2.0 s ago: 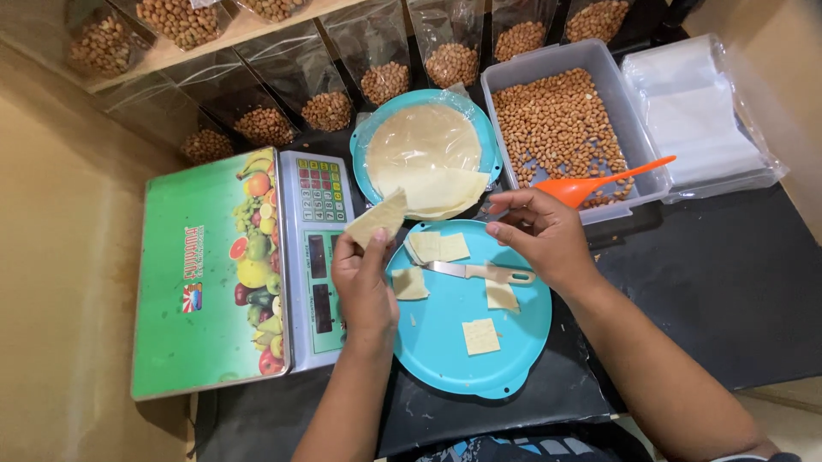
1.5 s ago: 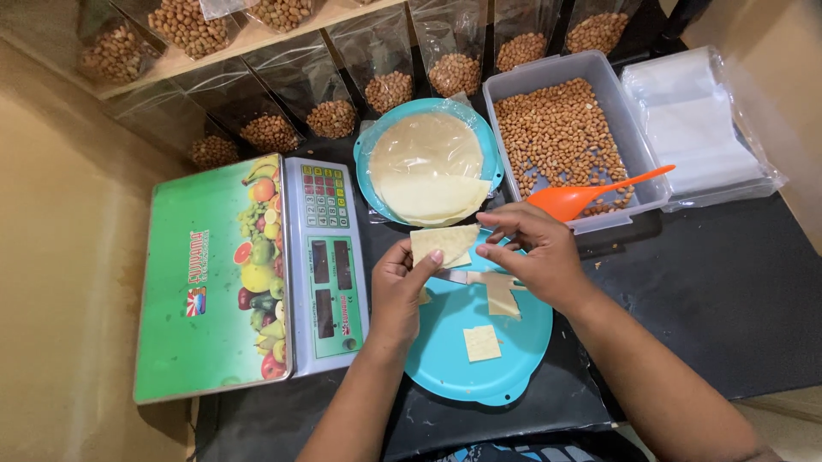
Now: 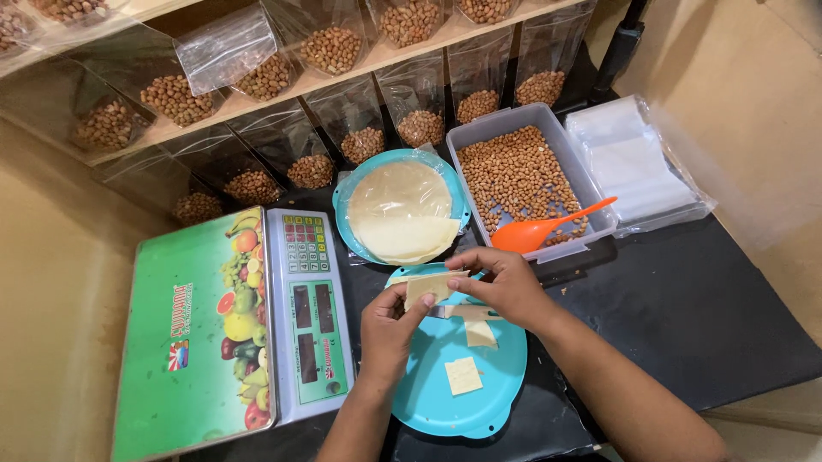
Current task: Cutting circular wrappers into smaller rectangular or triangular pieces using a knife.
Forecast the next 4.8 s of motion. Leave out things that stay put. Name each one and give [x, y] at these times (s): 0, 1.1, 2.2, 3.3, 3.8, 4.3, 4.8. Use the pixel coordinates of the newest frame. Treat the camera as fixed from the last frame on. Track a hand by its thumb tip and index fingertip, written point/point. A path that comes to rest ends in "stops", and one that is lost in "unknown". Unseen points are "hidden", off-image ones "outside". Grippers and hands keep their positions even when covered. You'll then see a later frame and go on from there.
thin rectangular wrapper piece: [433, 287] [441, 300] [432, 291] [395, 276] [398, 282] [402, 287] [421, 296]
triangular wrapper piece: hidden hidden hidden [463, 260] [451, 265] [437, 270] [425, 265]
left hand: [430, 300]/[429, 286] [438, 310]/[434, 301] [451, 310]/[427, 281] [407, 292]/[396, 276] [411, 293]/[396, 282] [412, 295]/[397, 284] [418, 301]/[409, 281]
right hand: [453, 284]/[450, 268] [449, 297]/[441, 262] [447, 295]/[443, 285] [476, 251]/[476, 222] [467, 258]/[458, 251] [456, 270]/[446, 255] [450, 285]/[445, 276]

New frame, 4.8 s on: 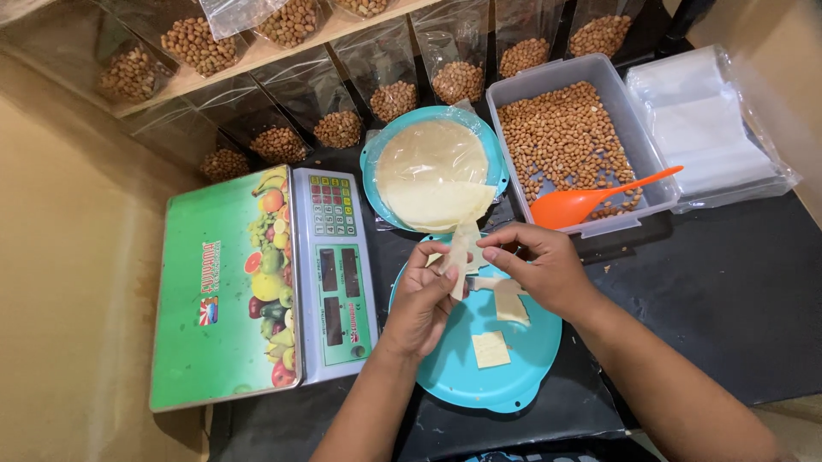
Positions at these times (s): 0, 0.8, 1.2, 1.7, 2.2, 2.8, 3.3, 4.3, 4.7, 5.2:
thin rectangular wrapper piece: [456, 266] [470, 272] [471, 271] [465, 278] [467, 269] [456, 264] [469, 275] [449, 274] [419, 289] [440, 272]
translucent wrapper piece: hidden hidden hidden hidden hidden hidden hidden [473, 253] [470, 243] [462, 215]
left hand: [453, 271]/[445, 249] [467, 280]/[472, 246] [472, 279]/[470, 243] [477, 279]/[475, 253] [474, 280]/[472, 270] [435, 271]/[432, 268] [454, 271]/[454, 270] [447, 271]/[445, 270] [393, 265]/[381, 257] [429, 258]/[419, 238]
right hand: [488, 256]/[483, 246] [494, 251]/[489, 252] [495, 246]/[489, 251] [485, 261]/[484, 272] [486, 256]/[481, 266] [506, 232]/[502, 240] [486, 252]/[484, 255] [496, 243]/[497, 245] [499, 228]/[499, 229] [477, 284]/[485, 262]

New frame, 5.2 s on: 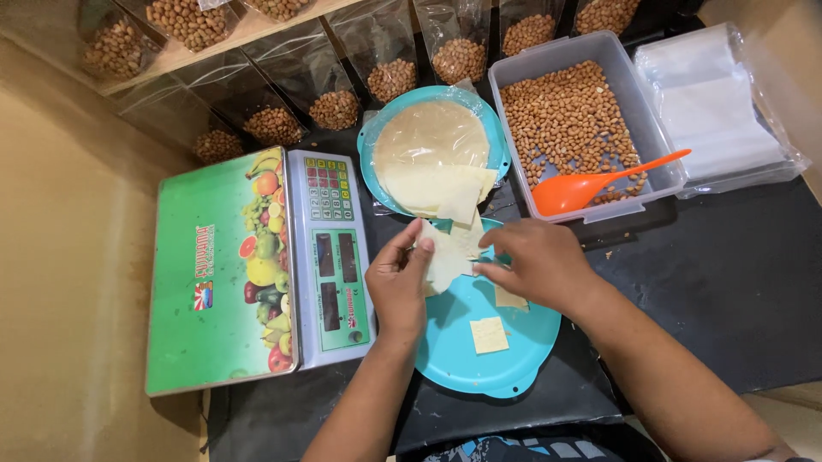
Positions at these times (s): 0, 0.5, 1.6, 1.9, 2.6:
thin rectangular wrapper piece: [441, 257] [429, 242] [376, 226] stops
small knife with cream handle: [480, 268] [481, 266] [471, 253] stops
left hand: [429, 243]/[419, 222] [426, 245]/[413, 225] [377, 234]/[351, 210] [372, 234]/[346, 210] [377, 237]/[355, 209]
right hand: [479, 269]/[487, 247] [485, 273]/[479, 261] [517, 301]/[502, 276] [500, 303]/[491, 289] [494, 362]/[479, 324]

